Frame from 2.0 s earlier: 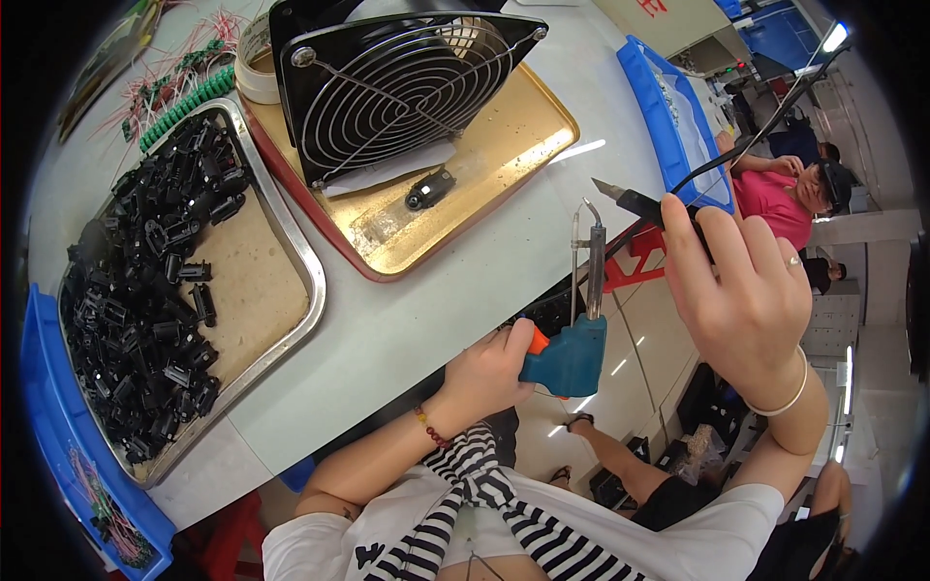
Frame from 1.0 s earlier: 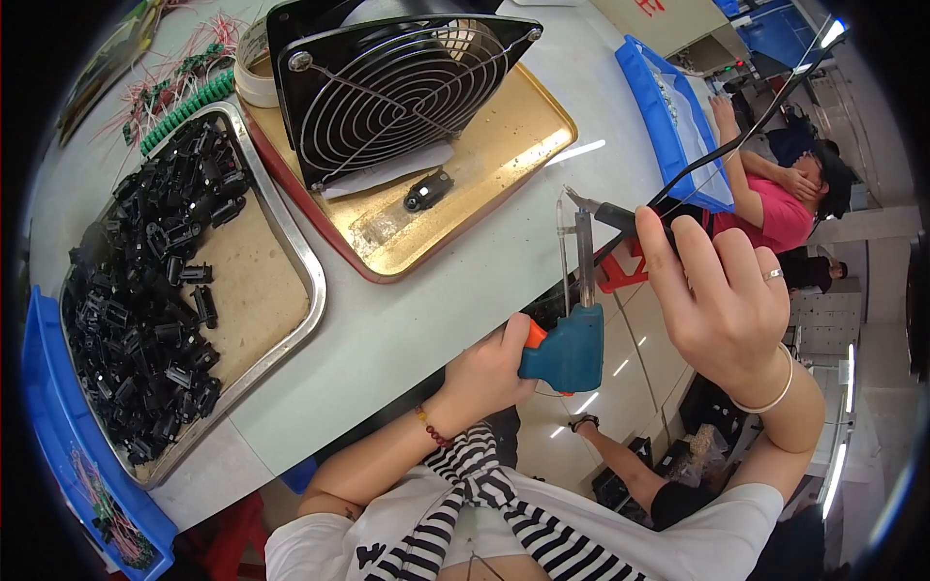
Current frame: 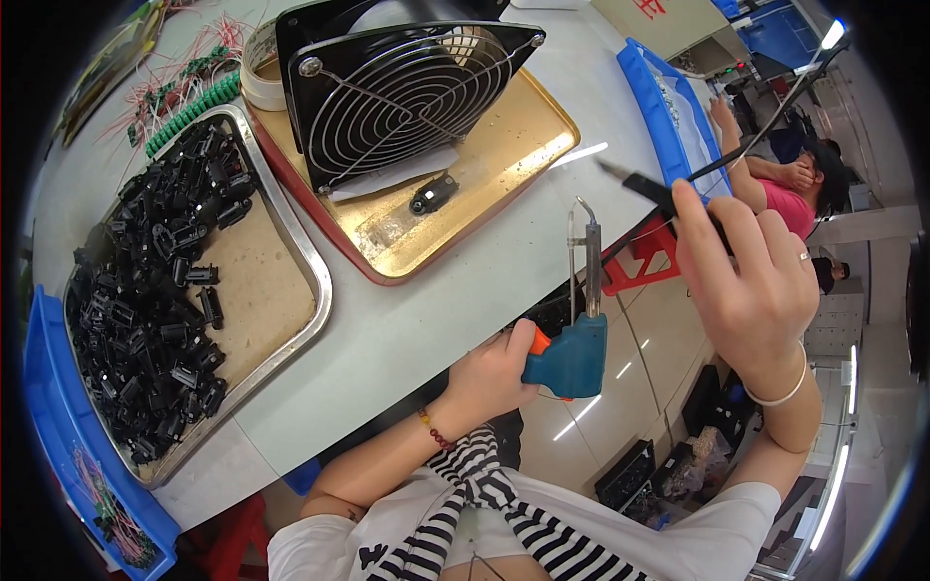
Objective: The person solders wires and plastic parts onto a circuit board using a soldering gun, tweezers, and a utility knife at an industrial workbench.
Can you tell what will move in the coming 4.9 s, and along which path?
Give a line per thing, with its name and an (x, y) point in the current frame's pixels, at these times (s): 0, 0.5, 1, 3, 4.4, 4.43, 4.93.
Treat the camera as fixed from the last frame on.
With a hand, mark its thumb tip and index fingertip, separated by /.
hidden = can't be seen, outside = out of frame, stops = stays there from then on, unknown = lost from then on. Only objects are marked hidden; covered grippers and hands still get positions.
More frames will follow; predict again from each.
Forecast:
teal soldering gun: (575, 353) (576, 354) (576, 354) (433, 425) (446, 415) (447, 417) hidden
black utility knife: (661, 195) (655, 209) (644, 226) (628, 230) (606, 248) (610, 248) (645, 288)
left hand: (528, 374)/(527, 338) (530, 374)/(527, 340) (529, 374)/(526, 340) (521, 426)/(507, 394) (524, 424)/(515, 390) (525, 425)/(516, 391) unknown
right hand: (706, 237)/(694, 196) (696, 245)/(687, 208) (684, 251)/(679, 219) (664, 317)/(680, 277) (641, 293)/(653, 264) (644, 294)/(657, 264) (661, 316)/(667, 293)

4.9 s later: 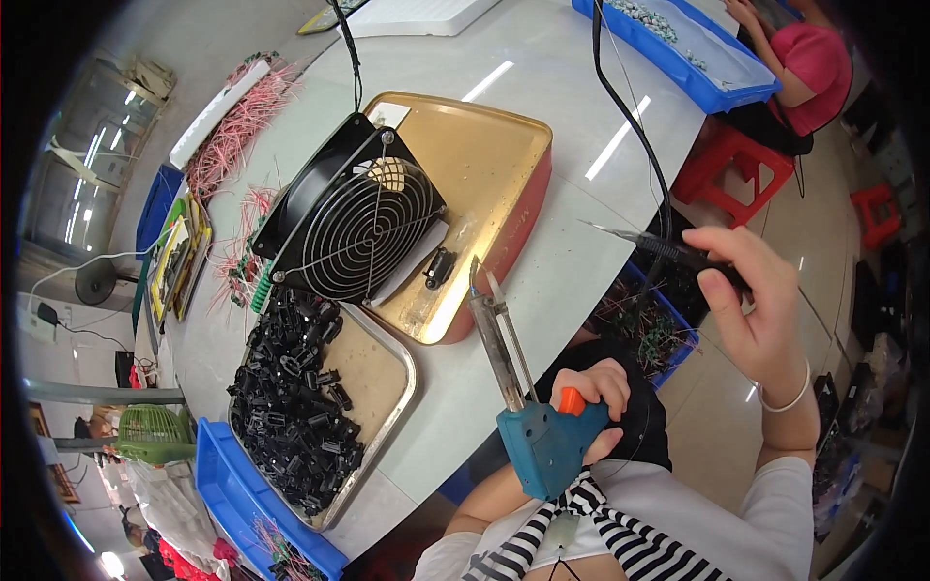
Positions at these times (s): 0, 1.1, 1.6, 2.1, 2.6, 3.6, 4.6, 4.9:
teal soldering gun: hidden (521, 418) (515, 403) (514, 408) (510, 409) (501, 409) (512, 409) (514, 410)
black utility knife: (673, 251) (625, 302) (555, 350) (569, 334) (576, 322) (562, 340) (577, 320) (584, 302)
right hand: (705, 273)/(699, 244) (665, 322)/(653, 300) (601, 355)/(584, 333) (609, 345)/(594, 322) (615, 334)/(600, 312) (606, 343)/(588, 325) (629, 332)/(610, 310) (625, 320)/(609, 299)

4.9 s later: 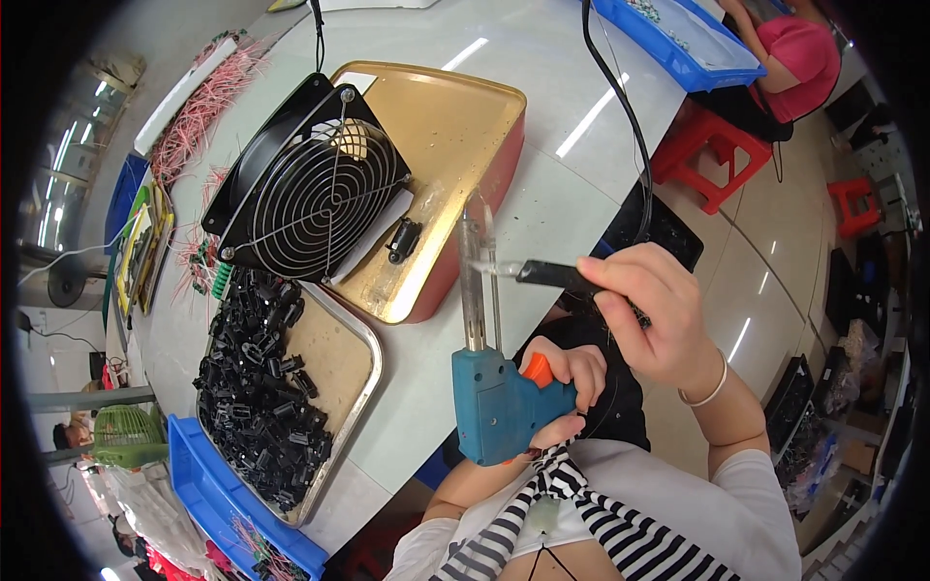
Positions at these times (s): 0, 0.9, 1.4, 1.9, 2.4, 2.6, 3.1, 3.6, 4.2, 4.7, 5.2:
teal soldering gun: (488, 392) (475, 391) (471, 400) (467, 394) (473, 396) (473, 401) (495, 407) (509, 406) (506, 407) stops
black utility knife: (561, 276) (549, 295) (567, 292) (604, 286) (634, 257) (666, 238) (731, 189) (693, 171) (697, 178) (702, 186) (668, 189)
right hand: (605, 296)/(588, 273) (593, 307)/(574, 286) (596, 310)/(596, 277) (627, 313)/(664, 288) (650, 307)/(668, 270) (708, 276)/(674, 242) (666, 227)/(685, 210) (639, 214)/(656, 190) (677, 219)/(661, 196) (692, 226)/(671, 196) (670, 228)/(655, 225)

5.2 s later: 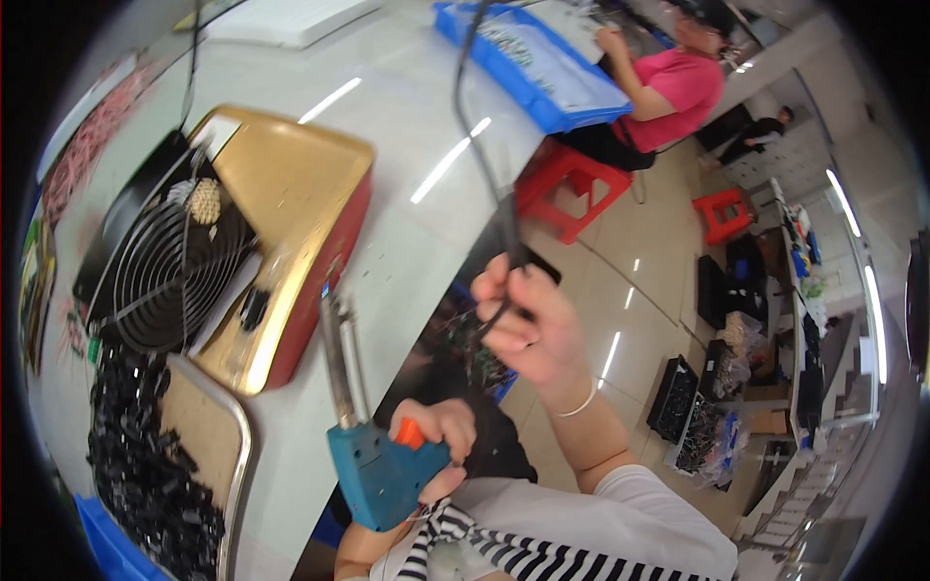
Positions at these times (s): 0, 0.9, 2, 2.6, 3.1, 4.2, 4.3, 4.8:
black utility knife: (513, 237) (503, 230) (546, 248) (562, 245) (516, 212) (533, 243) (533, 243) (558, 246)
right hand: (516, 274)/(500, 273) (494, 274)/(473, 261) (517, 279)/(506, 266) (559, 266)/(533, 255) (514, 244)/(516, 218) (539, 269)/(522, 259) (538, 269)/(521, 258) (560, 273)/(539, 260)

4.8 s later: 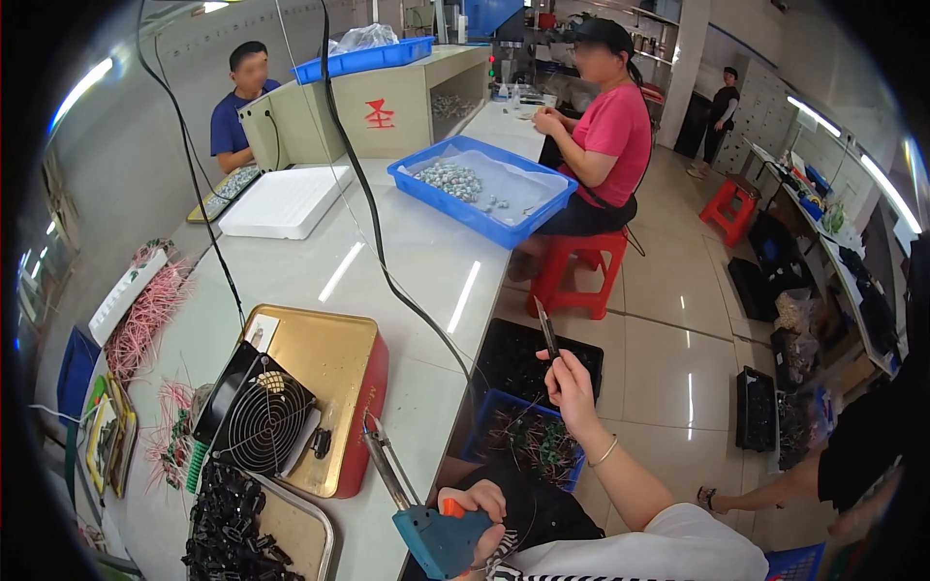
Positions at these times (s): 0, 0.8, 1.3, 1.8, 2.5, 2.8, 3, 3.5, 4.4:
teal soldering gun: (433, 535) (440, 535) (543, 497) (569, 472) (568, 464) stops
black utility knife: (549, 337) (561, 337) (642, 309) (633, 357) (587, 359) (574, 347) stops
left hand: (507, 524)/(472, 505) (511, 517)/(473, 502) (529, 501)/(507, 480) (525, 498)/(520, 465) (520, 486)/(519, 464) stops
right hand: (558, 358)/(539, 355) (566, 361)/(544, 357) (648, 321)/(619, 318) (660, 364)/(653, 348) (615, 363)/(603, 343) (602, 356)/(593, 335) (600, 363)/(593, 343) stops

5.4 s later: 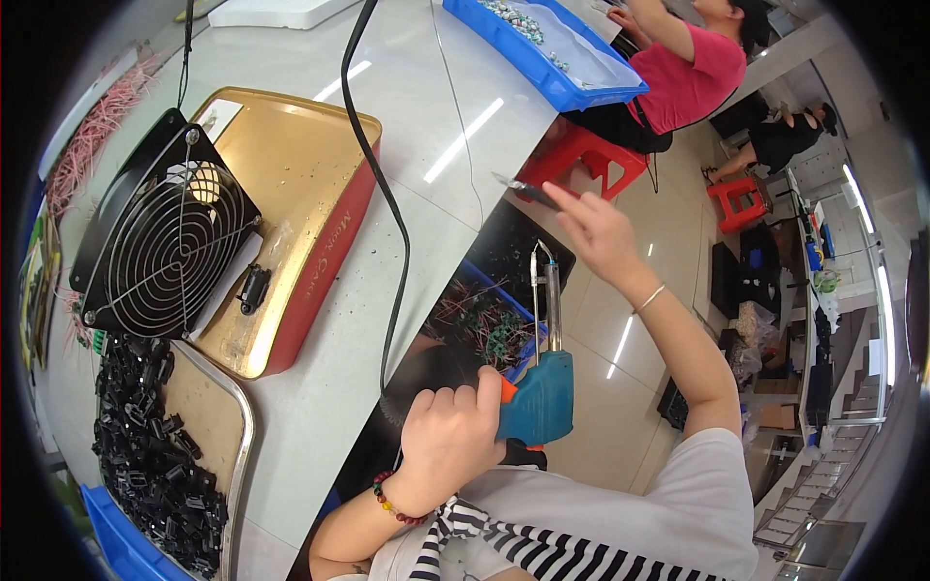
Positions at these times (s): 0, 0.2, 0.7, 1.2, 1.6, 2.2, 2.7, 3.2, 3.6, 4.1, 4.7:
teal soldering gun: (542, 392) (542, 390) (552, 393) (550, 393) (550, 392) (550, 416) (537, 418) (530, 433) (498, 423) (482, 425) (471, 418)
black utility knife: (536, 195) (556, 207) (620, 264) (616, 245) (608, 245) (640, 231) (656, 241) (643, 252) (639, 221) (569, 150) (431, 105)
left hand: (480, 430)/(484, 375) (479, 429)/(484, 374) (490, 424)/(496, 375) (487, 427)/(490, 372) (487, 428)/(490, 371) (493, 429)/(495, 380) (491, 436)/(494, 385) (493, 445)/(494, 393) (505, 438)/(470, 387) (498, 443)/(457, 388) (496, 443)/(449, 381)
right hand: (566, 214)/(556, 185) (576, 232)/(568, 199) (649, 267)/(639, 255) (642, 248)/(636, 238) (637, 244)/(629, 235) (652, 249)/(637, 235) (650, 254)/(636, 240) (640, 262)/(623, 249) (621, 246)/(607, 231) (566, 164)/(562, 185) (536, 187)/(530, 182)

